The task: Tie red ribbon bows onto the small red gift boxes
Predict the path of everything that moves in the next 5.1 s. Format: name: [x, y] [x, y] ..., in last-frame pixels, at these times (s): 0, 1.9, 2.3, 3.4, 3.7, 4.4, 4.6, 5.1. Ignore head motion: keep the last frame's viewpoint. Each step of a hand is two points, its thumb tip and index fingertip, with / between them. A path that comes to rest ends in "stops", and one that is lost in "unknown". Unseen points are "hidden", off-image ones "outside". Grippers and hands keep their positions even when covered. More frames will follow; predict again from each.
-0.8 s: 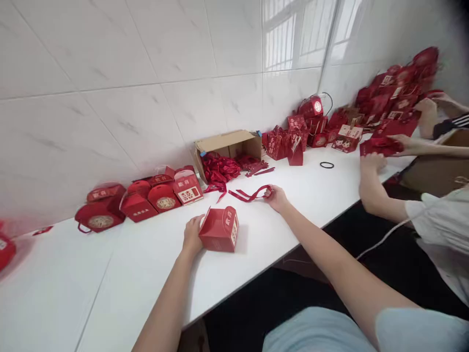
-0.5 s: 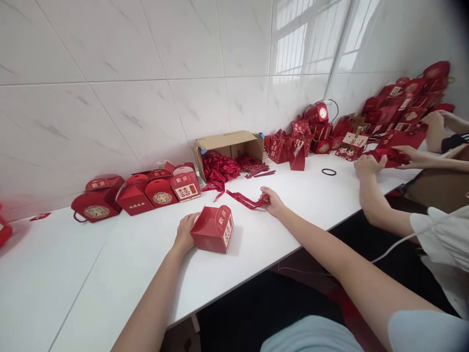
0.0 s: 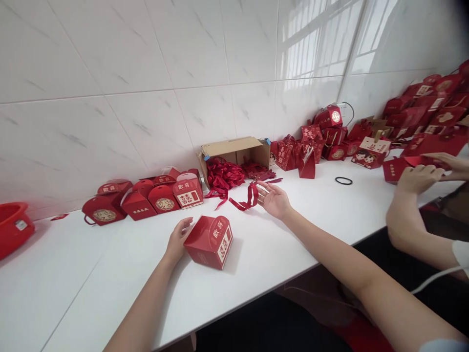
small red gift box: [209, 242] [214, 237] [214, 237] [214, 237] [214, 237] [214, 237] [214, 237] [220, 239]
red satin ribbon: [248, 198] [265, 217] [279, 208] [226, 257] [236, 243] [242, 238] [247, 227] [253, 236]
left hand: [198, 223]/[194, 220] [273, 291]/[285, 302] unknown
right hand: [266, 184]/[260, 182] [264, 149]/[262, 141] [274, 161]/[269, 154] [203, 242]/[205, 255] [209, 212]/[209, 224] [214, 201]/[214, 214] [222, 199]/[223, 212] [226, 233]/[231, 241]

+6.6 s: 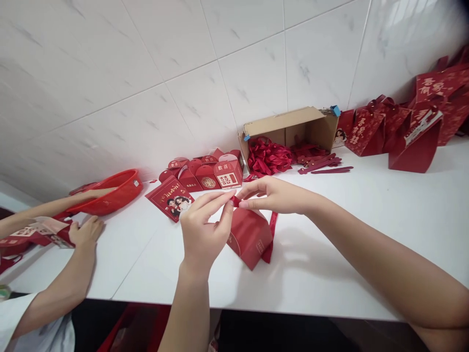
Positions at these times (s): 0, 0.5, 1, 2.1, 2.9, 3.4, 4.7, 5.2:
small red gift box: [248, 236] [250, 243] [246, 247] [252, 265] [252, 259] [251, 265] [254, 260] [254, 260]
red satin ribbon: [271, 230] [261, 203] [311, 207] [274, 252] [231, 241] [256, 243] [252, 241] [249, 237]
left hand: [229, 201]/[237, 192] [237, 233]/[217, 212] [230, 232]/[224, 226] [213, 241]/[227, 232] [188, 252]/[184, 255] [233, 242]/[227, 257] [203, 260]/[213, 265] [212, 259]/[210, 240]
right hand: [239, 209]/[234, 208] [255, 175]/[258, 178] [343, 89]/[347, 100] [228, 234]/[232, 243] [269, 221]/[268, 215] [274, 249]/[282, 243] [296, 227]/[297, 232] [305, 235]/[294, 225]

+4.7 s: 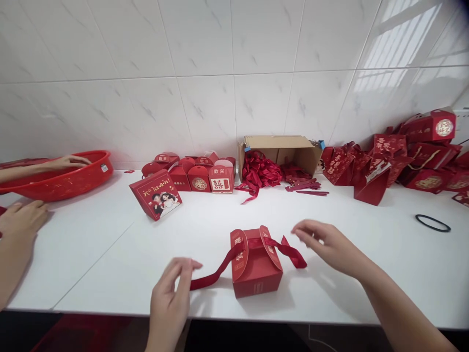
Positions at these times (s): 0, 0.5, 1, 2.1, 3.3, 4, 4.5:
red satin ribbon: [253, 243] [251, 239] [254, 236] [254, 248] [253, 212] [245, 206] [253, 243]
left hand: [197, 260]/[204, 268] [207, 260]/[201, 241] [186, 209]/[180, 208] [194, 164]/[187, 161] [248, 187]/[235, 179] [234, 173]/[237, 173] [163, 243]/[155, 224]
right hand: [293, 234]/[291, 240] [300, 242]/[287, 233] [314, 213]/[309, 214] [293, 168]/[293, 170] [262, 189]/[250, 198] [269, 197]/[254, 196] [327, 225]/[322, 230]

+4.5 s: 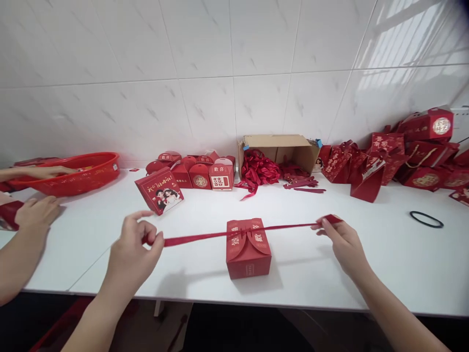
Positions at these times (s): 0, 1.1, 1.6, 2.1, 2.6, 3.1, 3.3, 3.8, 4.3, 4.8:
red satin ribbon: [246, 232] [242, 233] [245, 233] [247, 235] [255, 229] [255, 218] [250, 224] [247, 226] [243, 213] [243, 223]
left hand: [165, 232]/[158, 214] [236, 233]/[230, 220] [239, 234]/[225, 244] [238, 235]/[216, 248] [245, 234]/[234, 224] [242, 217]/[231, 203] [239, 219]/[230, 205] [232, 229]/[224, 245] [252, 195]/[252, 202] [238, 228]/[232, 234]
right hand: [318, 217]/[313, 223] [252, 246]/[249, 210] [261, 229]/[267, 235] [267, 232]/[283, 238] [279, 219]/[283, 231] [262, 221]/[258, 223] [248, 225]/[246, 232] [250, 225]/[246, 235] [244, 233]/[241, 242] [245, 225]/[247, 225]

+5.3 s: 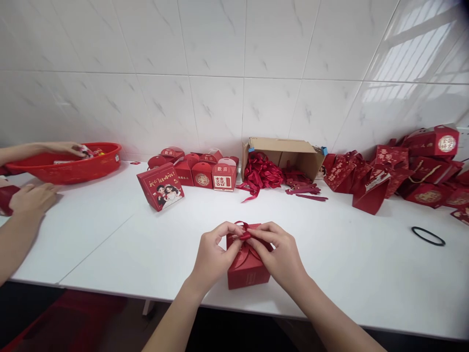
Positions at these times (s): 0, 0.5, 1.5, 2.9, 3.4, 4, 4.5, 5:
red satin ribbon: [245, 235] [248, 236] [250, 250] [242, 257] [245, 255] [250, 253] [256, 252] [257, 248]
left hand: [239, 239]/[242, 238] [241, 235]/[243, 237] [240, 243]/[249, 243] [233, 235]/[237, 240] [241, 247]/[240, 250] [254, 235]/[244, 244] [256, 238]/[243, 246] [255, 245]/[249, 247]
right hand: [251, 237]/[242, 233] [249, 235]/[245, 244] [262, 240]/[249, 223] [254, 252]/[236, 251] [258, 249]/[243, 258] [264, 245]/[250, 261] [264, 237]/[267, 236] [269, 230]/[280, 229]

